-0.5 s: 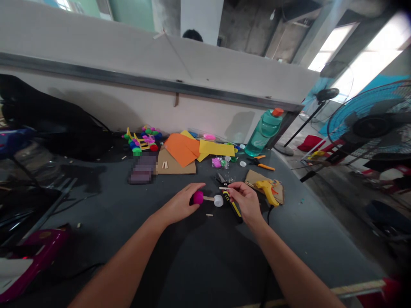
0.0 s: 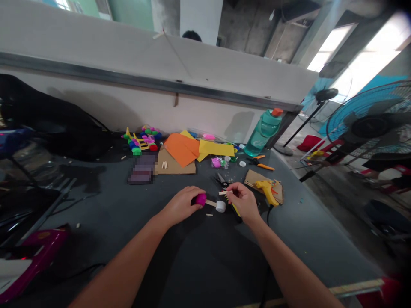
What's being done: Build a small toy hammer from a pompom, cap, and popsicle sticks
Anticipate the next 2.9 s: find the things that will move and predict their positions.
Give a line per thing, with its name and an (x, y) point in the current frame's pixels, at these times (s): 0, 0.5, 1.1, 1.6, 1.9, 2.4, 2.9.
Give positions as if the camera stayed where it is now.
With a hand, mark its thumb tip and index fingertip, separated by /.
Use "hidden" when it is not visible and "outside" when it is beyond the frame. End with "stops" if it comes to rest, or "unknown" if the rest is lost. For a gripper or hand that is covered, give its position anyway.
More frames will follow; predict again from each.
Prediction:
short wooden popsicle stick piece: (223, 192) (214, 196) (206, 195) stops
right hand: (226, 192)/(227, 191) (216, 196)/(215, 195) (208, 197)/(205, 196) stops

